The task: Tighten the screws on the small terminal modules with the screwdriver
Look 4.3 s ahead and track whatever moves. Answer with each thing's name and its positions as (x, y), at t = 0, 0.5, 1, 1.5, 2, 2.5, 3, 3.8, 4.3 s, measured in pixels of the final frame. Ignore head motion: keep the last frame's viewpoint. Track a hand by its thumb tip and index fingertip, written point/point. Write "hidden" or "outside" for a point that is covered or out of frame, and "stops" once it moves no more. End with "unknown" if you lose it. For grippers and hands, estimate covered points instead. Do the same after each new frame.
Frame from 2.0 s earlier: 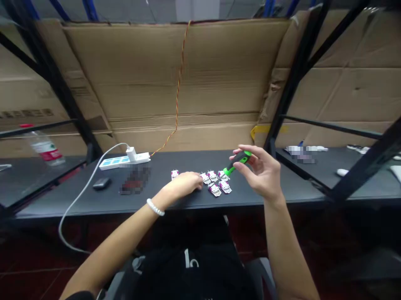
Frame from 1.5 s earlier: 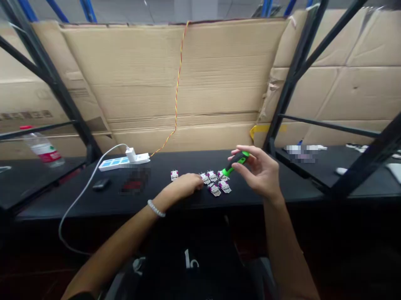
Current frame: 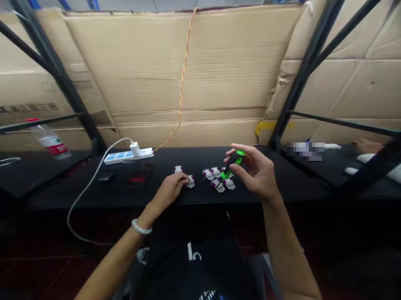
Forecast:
green and black screwdriver: (232, 164) (229, 166) (227, 168) (226, 168) (227, 168) (227, 169) (228, 169) (224, 164) (202, 158)
right hand: (229, 167)/(231, 147) (227, 168)/(228, 149) (224, 170)/(225, 151) (224, 170)/(224, 151) (224, 170)/(224, 152) (224, 171)/(224, 152) (224, 171)/(223, 152) (222, 165)/(225, 145) (200, 158)/(202, 141)

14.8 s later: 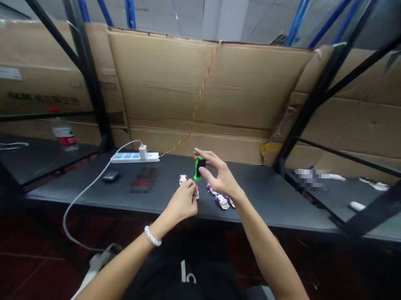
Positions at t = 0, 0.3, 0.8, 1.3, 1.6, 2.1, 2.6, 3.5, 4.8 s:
green and black screwdriver: (199, 170) (199, 169) (213, 166) (251, 177) (251, 180) (253, 180) (255, 181) (254, 183) (249, 185)
white and purple terminal module: (196, 193) (196, 193) (196, 193) (207, 191) hidden hidden hidden (195, 195) (195, 196)
left hand: (193, 197)/(197, 197) (193, 197)/(197, 197) (193, 196)/(197, 197) (207, 191)/(208, 194) (206, 192)/(207, 195) (208, 193)/(210, 197) (206, 195)/(210, 200) (196, 190)/(198, 195) (197, 194)/(198, 199)
right hand: (198, 167)/(192, 151) (196, 168)/(193, 152) (210, 162)/(211, 149) (251, 171)/(255, 161) (251, 175)/(253, 165) (253, 175)/(256, 165) (256, 175)/(258, 165) (253, 177)/(256, 167) (247, 180)/(249, 168)

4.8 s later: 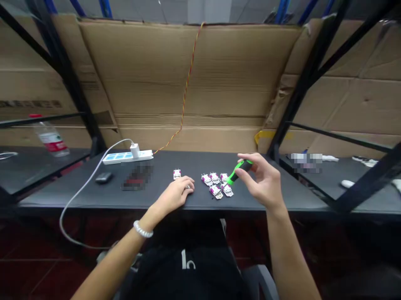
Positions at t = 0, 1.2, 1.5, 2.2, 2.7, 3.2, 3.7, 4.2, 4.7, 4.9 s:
green and black screwdriver: (237, 173) (216, 168) (214, 168) (201, 165) stops
left hand: (191, 188)/(193, 192) (197, 196)/(198, 198) stops
right hand: (236, 169)/(236, 157) (218, 167)/(222, 147) (215, 167)/(220, 146) (198, 161)/(194, 147) (195, 165)/(192, 147) (197, 165)/(191, 146) (195, 165)/(194, 151) (197, 166)/(192, 145) (195, 166)/(193, 150) (198, 166)/(193, 146)

